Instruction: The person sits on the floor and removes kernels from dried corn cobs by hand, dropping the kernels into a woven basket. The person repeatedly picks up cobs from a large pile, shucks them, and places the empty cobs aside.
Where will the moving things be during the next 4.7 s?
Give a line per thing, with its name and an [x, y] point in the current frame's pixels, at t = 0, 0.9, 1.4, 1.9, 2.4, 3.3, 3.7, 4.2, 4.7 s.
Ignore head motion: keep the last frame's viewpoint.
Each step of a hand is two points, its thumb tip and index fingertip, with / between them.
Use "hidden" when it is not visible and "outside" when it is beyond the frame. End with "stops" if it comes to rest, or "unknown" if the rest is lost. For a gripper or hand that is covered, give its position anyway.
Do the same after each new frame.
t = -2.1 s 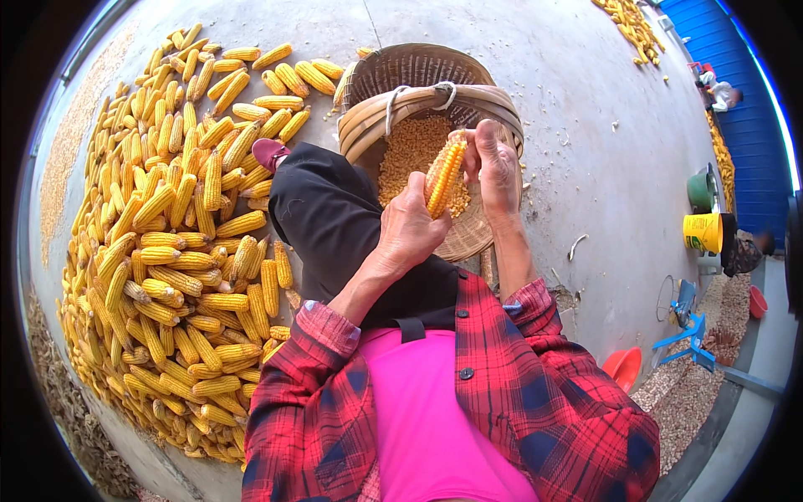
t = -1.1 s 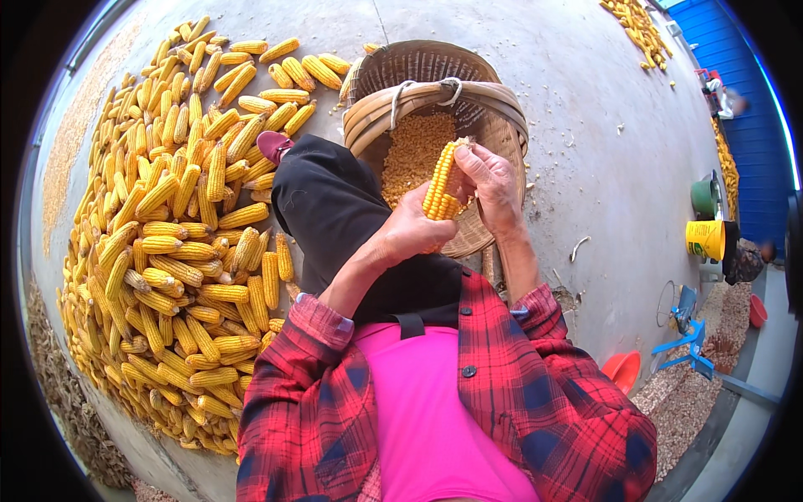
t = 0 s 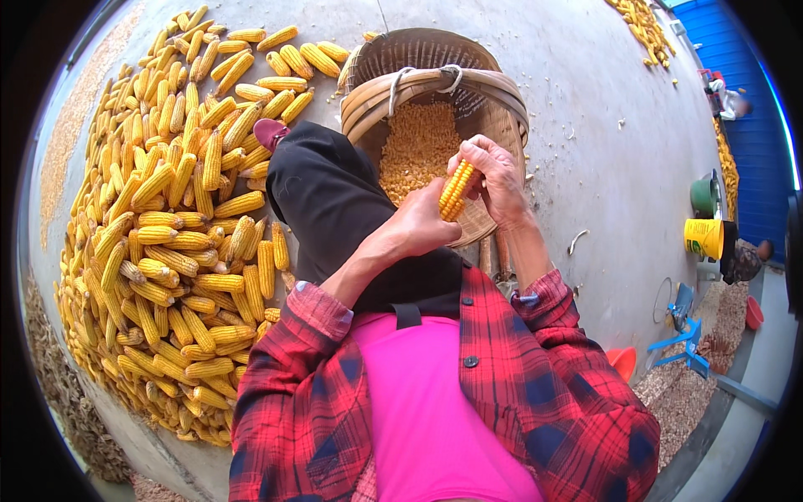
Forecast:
partly shelled corn cob: [459, 186] [462, 183] [464, 181] [453, 198] [454, 196] [464, 197] [471, 193] [437, 176] [376, 165]
left hand: [453, 227]/[448, 196] [458, 227]/[458, 204] [472, 186]/[462, 192] [438, 158]/[456, 190] [441, 164]/[458, 196] [441, 172]/[469, 202] [436, 160]/[462, 196] [426, 150]/[440, 152] [424, 154]/[445, 159]
right hand: [469, 143]/[466, 158] [465, 160]/[465, 158] [484, 141]/[464, 156] [466, 136]/[458, 145] [480, 135]/[478, 148] [495, 135]/[499, 153] [505, 134]/[503, 153] [443, 132]/[449, 148] [379, 156]/[389, 159]

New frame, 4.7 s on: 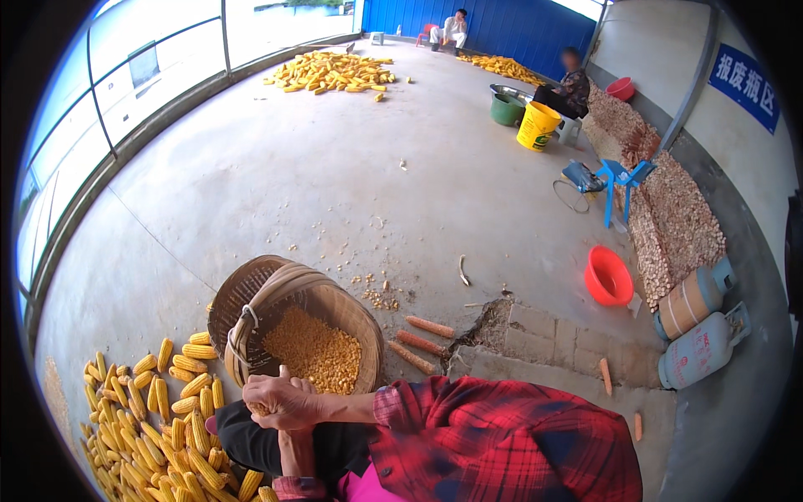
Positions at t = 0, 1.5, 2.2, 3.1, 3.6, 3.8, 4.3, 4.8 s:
partly shelled corn cob: [267, 404] [272, 408] [298, 363] [292, 363] [287, 362] [294, 365] [292, 364] [282, 374]
left hand: [283, 372]/[296, 361] [272, 380]/[288, 369] [286, 364]/[304, 368] [326, 391]/[320, 385] [317, 382]/[299, 377] [325, 392]/[315, 377] [294, 372]/[303, 372] [272, 382]/[293, 379]
right hand: [262, 399]/[267, 396] [245, 414]/[266, 413] [274, 313]/[282, 329] [264, 342]/[272, 335] [260, 350]/[270, 335] [267, 348]/[278, 337] [268, 339]/[271, 343] [253, 354]/[266, 363]

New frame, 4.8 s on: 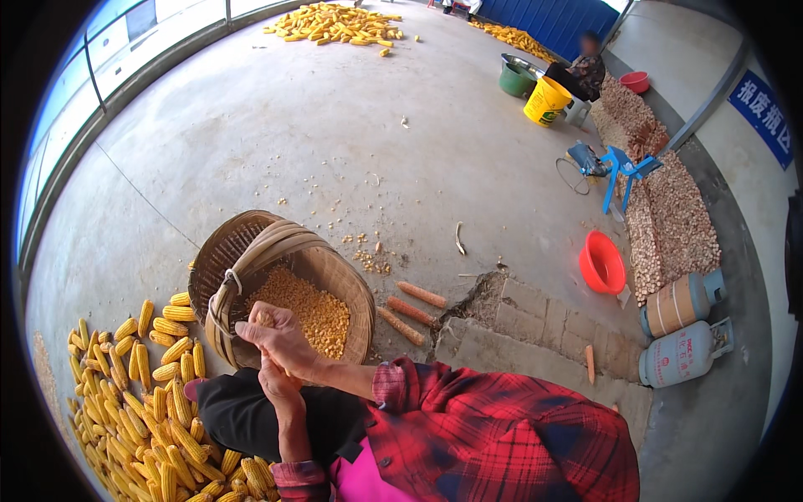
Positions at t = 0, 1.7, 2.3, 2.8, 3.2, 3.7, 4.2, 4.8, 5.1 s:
partly shelled corn cob: [272, 345] [256, 368] [259, 345] [283, 340] [292, 335] [381, 320] hidden hidden hidden
left hand: [260, 352]/[283, 347] [248, 355]/[261, 344] [249, 350]/[260, 339] [261, 338]/[277, 334] [267, 339]/[289, 351] [251, 341]/[265, 358] [230, 351]/[251, 370] [235, 452]/[247, 454] [277, 481]/[282, 481]
right hand: [241, 325]/[256, 335] [226, 385]/[248, 383] [228, 335]/[249, 345] [249, 312]/[264, 320] [274, 279]/[285, 294] [362, 285]/[361, 284] [377, 336]/[384, 340] [241, 295]/[230, 279] [253, 296]/[217, 287]

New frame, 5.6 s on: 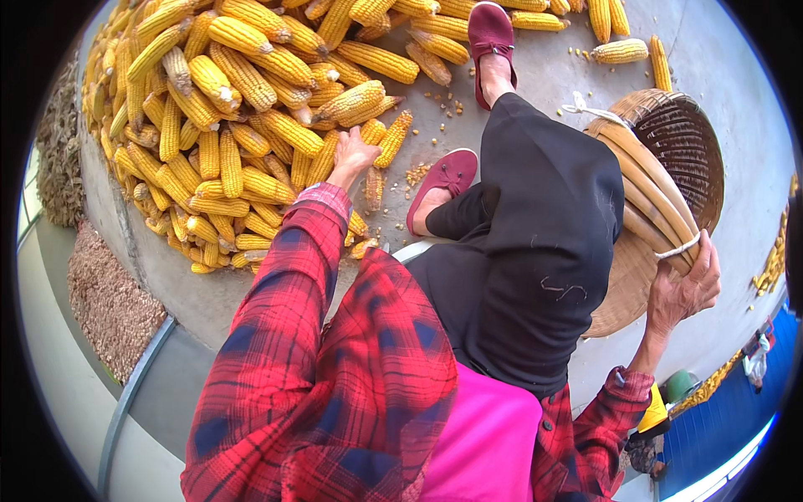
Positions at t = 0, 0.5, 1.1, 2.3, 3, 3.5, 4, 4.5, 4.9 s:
full yellow corn cob: [365, 142] [388, 150] [401, 148] [594, 329] [595, 332] [571, 347] [559, 332] stops
left hand: [374, 148]/[356, 128] [391, 170]/[380, 136] [413, 162]/[407, 119] [647, 309]/[641, 317] [645, 312]/[637, 310] [594, 339]/[595, 315] [570, 324]/[577, 314] [582, 323]/[579, 312] [575, 328]/[571, 317]
right hand: [670, 249]/[705, 228] [668, 247]/[705, 231] [672, 246]/[704, 223] [565, 340]/[610, 342] [555, 356]/[609, 322] [542, 377]/[587, 346] [536, 359]/[577, 326] [534, 362]/[584, 333] [533, 359]/[582, 333]

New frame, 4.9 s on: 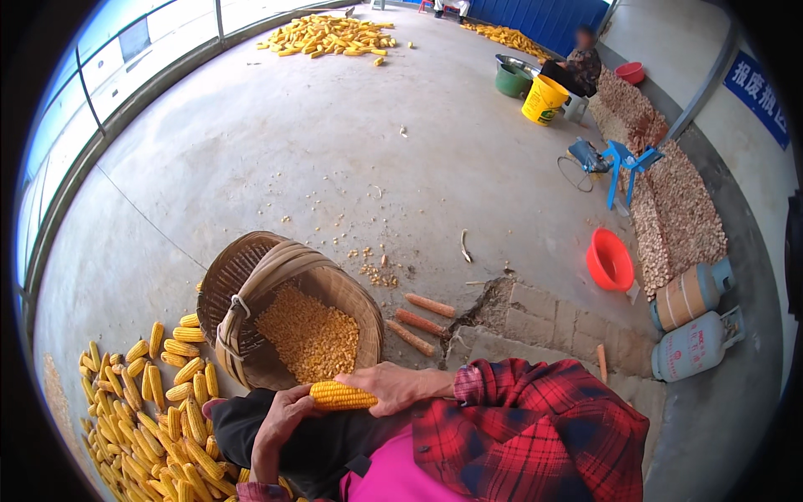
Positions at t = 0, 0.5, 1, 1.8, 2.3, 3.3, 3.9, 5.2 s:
full yellow corn cob: [344, 395] [342, 395] [343, 397] [335, 396] [329, 389] [317, 406] [331, 418] [331, 417]
left hand: [315, 397]/[325, 390] [307, 398]/[319, 386] [308, 400]/[321, 391] [295, 380]/[311, 383] [282, 359]/[307, 366] [336, 383]/[331, 370] [343, 393]/[339, 383] [342, 391]/[340, 393]
right hand: [374, 409]/[339, 374] [372, 410]/[336, 373] [373, 410]/[335, 375] [365, 414]/[330, 373] [356, 410]/[328, 364] [298, 345]/[279, 349] [313, 355]/[301, 367] [307, 357]/[307, 373]

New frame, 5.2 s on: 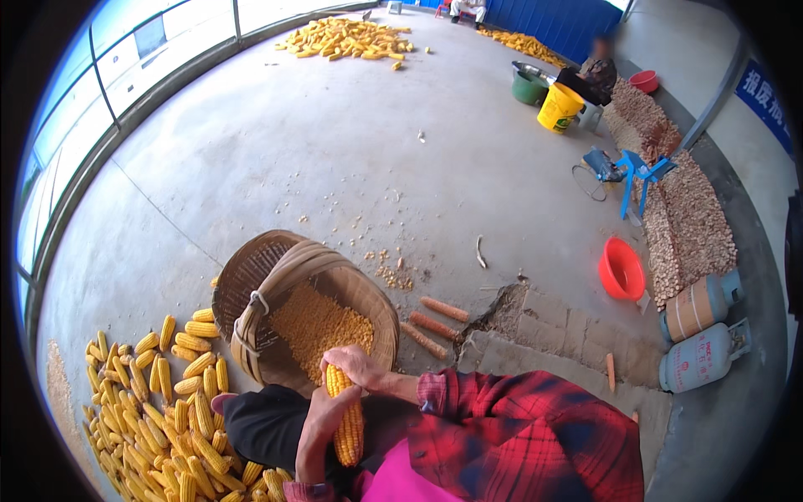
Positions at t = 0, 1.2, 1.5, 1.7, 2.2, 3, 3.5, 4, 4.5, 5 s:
full yellow corn cob: [345, 415] [345, 417] [342, 422] [346, 418] [347, 417] [349, 411] [355, 406] [352, 413] [359, 410] [371, 400]
left hand: [357, 389]/[355, 392] [352, 393]/[357, 396] [345, 397]/[353, 399] [352, 392]/[359, 396] [346, 385]/[354, 392] [354, 379]/[358, 385] [360, 378]/[359, 373] [357, 382]/[364, 383] [374, 390]/[373, 389] [378, 377]/[372, 374]
right hand: [324, 355]/[323, 371] [325, 358]/[316, 370] [325, 380]/[311, 379] [324, 371]/[309, 368] [317, 366]/[305, 367] [318, 358]/[308, 357] [328, 358]/[317, 357] [336, 366]/[322, 367] [325, 360]/[329, 367] [308, 345]/[332, 362]

